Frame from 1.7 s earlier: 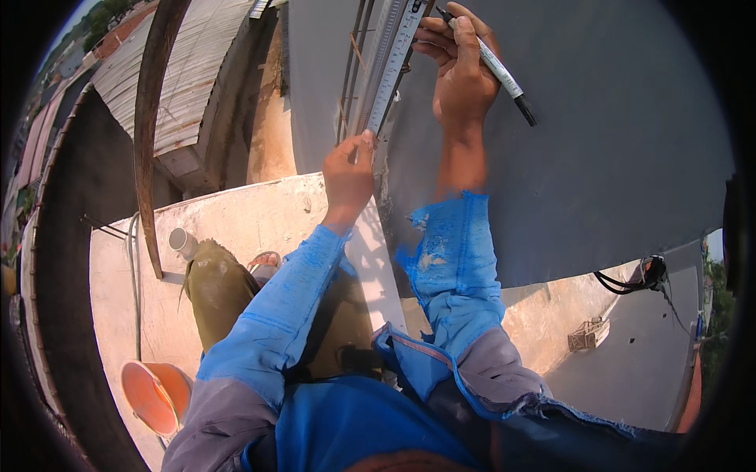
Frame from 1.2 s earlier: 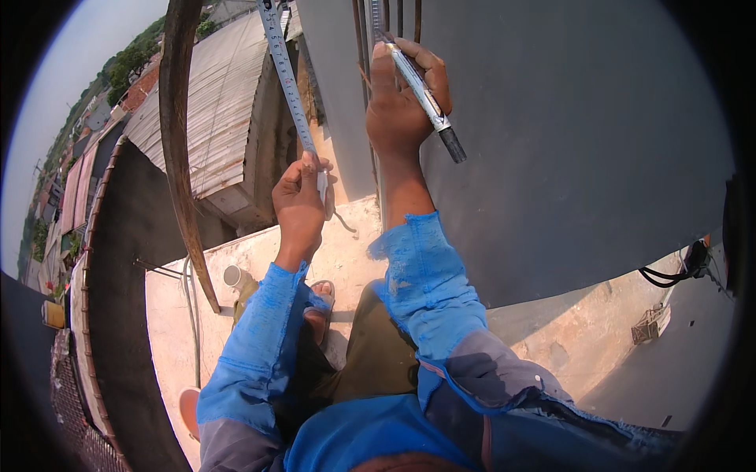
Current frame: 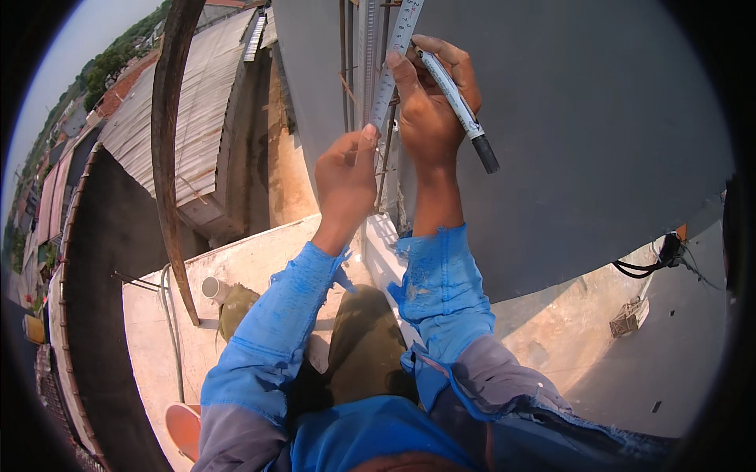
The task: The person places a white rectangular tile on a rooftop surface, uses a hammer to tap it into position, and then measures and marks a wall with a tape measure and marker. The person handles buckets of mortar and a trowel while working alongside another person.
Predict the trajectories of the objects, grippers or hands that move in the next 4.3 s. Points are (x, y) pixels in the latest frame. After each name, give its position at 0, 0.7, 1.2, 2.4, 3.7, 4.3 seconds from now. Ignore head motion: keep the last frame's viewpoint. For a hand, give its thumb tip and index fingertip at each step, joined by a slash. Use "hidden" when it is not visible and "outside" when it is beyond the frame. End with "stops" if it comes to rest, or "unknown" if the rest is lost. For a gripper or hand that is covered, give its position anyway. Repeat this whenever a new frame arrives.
white tape measure with extended blade: (383, 100) (396, 109) stops
black and white permanent marker: (457, 106) (487, 9) (478, 6) (477, 10) hidden hidden
left hand: (371, 131)/(374, 141) (382, 58)/(373, 67) (382, 54)/(371, 64) (380, 62)/(365, 49) stops
right hand: (390, 58)/(413, 45) outside outside outside outside unknown

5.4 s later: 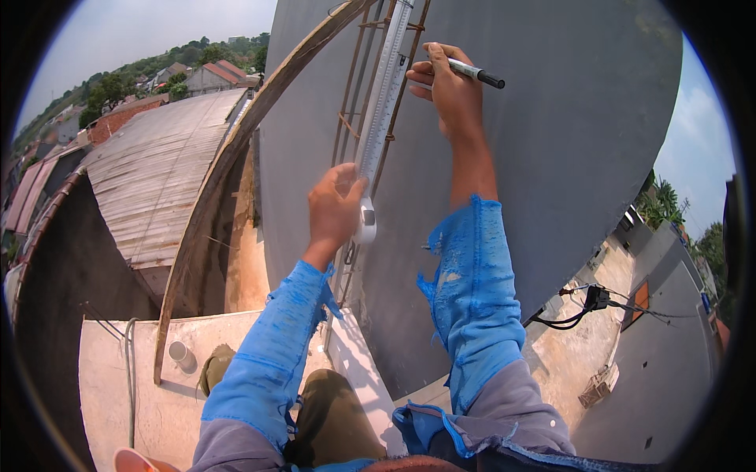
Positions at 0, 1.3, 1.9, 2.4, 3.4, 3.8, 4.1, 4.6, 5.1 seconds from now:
white tape measure with extended blade: (366, 221) (404, 69) (413, 48) (414, 53) (405, 45) (401, 40) (402, 43) (408, 134) (405, 118)
black and white permanent marker: (467, 70) (491, 1) outside outside outside outside outside outside outside
left hand: (361, 181)/(353, 168) (393, 98)/(372, 71) (393, 93)/(378, 66) (390, 99)/(374, 70) (387, 131)/(383, 110) (394, 135)/(382, 105) (396, 129)/(385, 114) (399, 132)/(385, 116) (370, 111)/(372, 110)
right hand: (424, 55)/(424, 55) outside outside outside outside outside outside outside outside

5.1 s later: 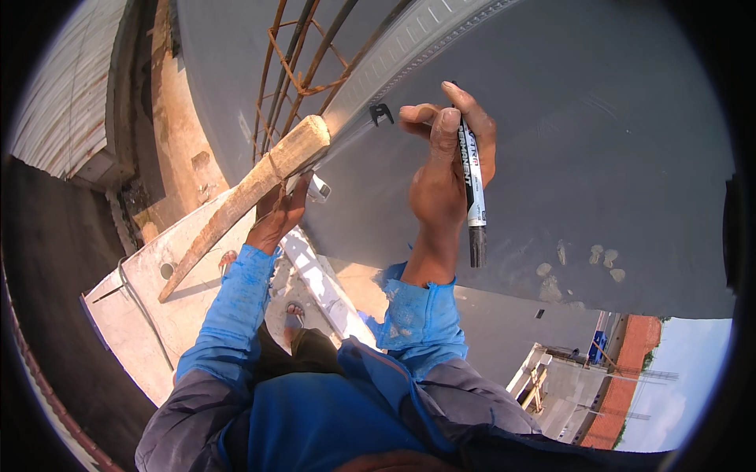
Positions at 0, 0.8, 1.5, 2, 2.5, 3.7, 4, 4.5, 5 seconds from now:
white tape measure with extended blade: (318, 189) (298, 255) (351, 462) outside outside outside outside outside outside
black and white permanent marker: (471, 175) (385, 364) outside outside outside outside outside outside outside
left hand: (290, 193)/(290, 161) (305, 270)/(305, 226) (353, 468)/(351, 464) outside outside outside outside outside outside
right hand: (420, 113)/(439, 95) (391, 318)/(412, 318) outside outside outside outside outside outside outside

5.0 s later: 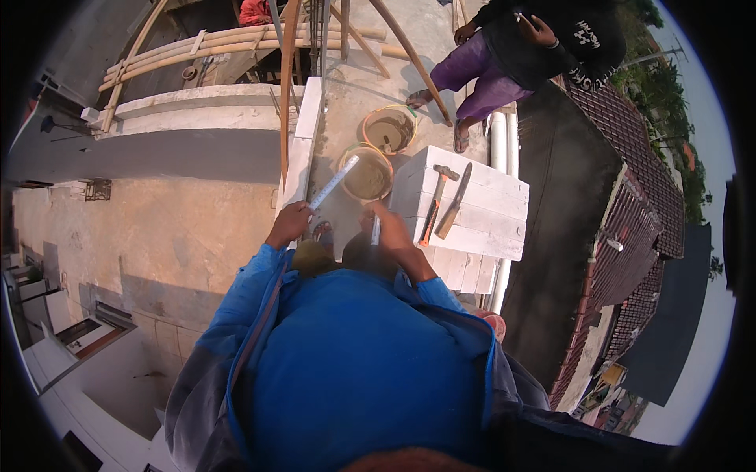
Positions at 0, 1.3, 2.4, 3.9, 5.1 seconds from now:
white tape measure with extended blade: (314, 205) (294, 130) (297, 120) (316, 133) (334, 82)
black and white permanent marker: (376, 230) (418, 116) (420, 138) (377, 106) (345, 81)
left hand: (309, 211)/(312, 215) (296, 123)/(298, 128) (298, 115)/(303, 120) (316, 121)/(321, 124) (335, 80)/(340, 77)
right hand: (363, 220)/(368, 213) (412, 106)/(418, 106) (416, 130)/(420, 126) (365, 102)/(368, 98) (343, 75)/(338, 72)

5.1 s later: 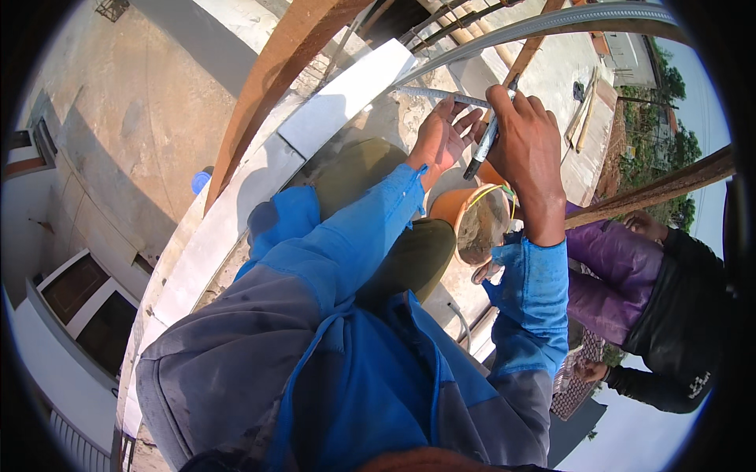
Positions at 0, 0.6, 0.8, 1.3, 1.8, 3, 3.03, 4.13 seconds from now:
white tape measure with extended blade: (443, 97) (423, 74) (410, 63) (409, 57) (409, 49) hidden hidden hidden
black and white permanent marker: (488, 138) (444, 90) (435, 88) (417, 68) hidden hidden hidden hidden
left hand: (447, 96)/(460, 98) (434, 72)/(435, 81) (415, 70)/(406, 68) (414, 42)/(417, 38) (427, 40)/(427, 33) (430, 41)/(434, 31) stops
right hand: (495, 119)/(498, 105) (441, 43)/(450, 50) (433, 40)/(443, 42) (430, 47)/(437, 41) (438, 44)/(448, 35) (457, 39)/(474, 25) (457, 38)/(474, 25) (460, 39)/(462, 18)

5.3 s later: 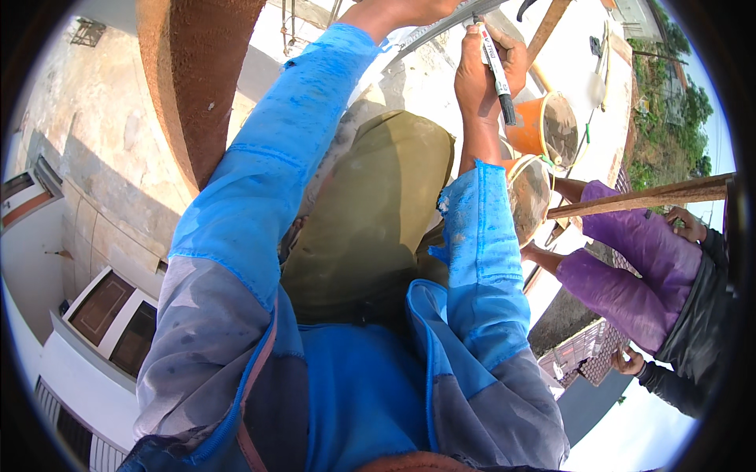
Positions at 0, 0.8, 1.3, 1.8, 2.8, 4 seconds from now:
white tape measure with extended blade: hidden hidden hidden hidden (419, 33) (461, 160)
black and white permanent marker: (494, 65) (487, 64) (485, 63) (485, 63) (480, 69) (498, 176)
left hand: outside outside outside outside (431, 7)/outside (494, 128)/(489, 98)
right hand: (472, 29)/(488, 31) (468, 33)/(474, 30) (469, 30)/(473, 26) (468, 29)/(477, 27) (480, 39)/(489, 39) (496, 134)/(486, 135)

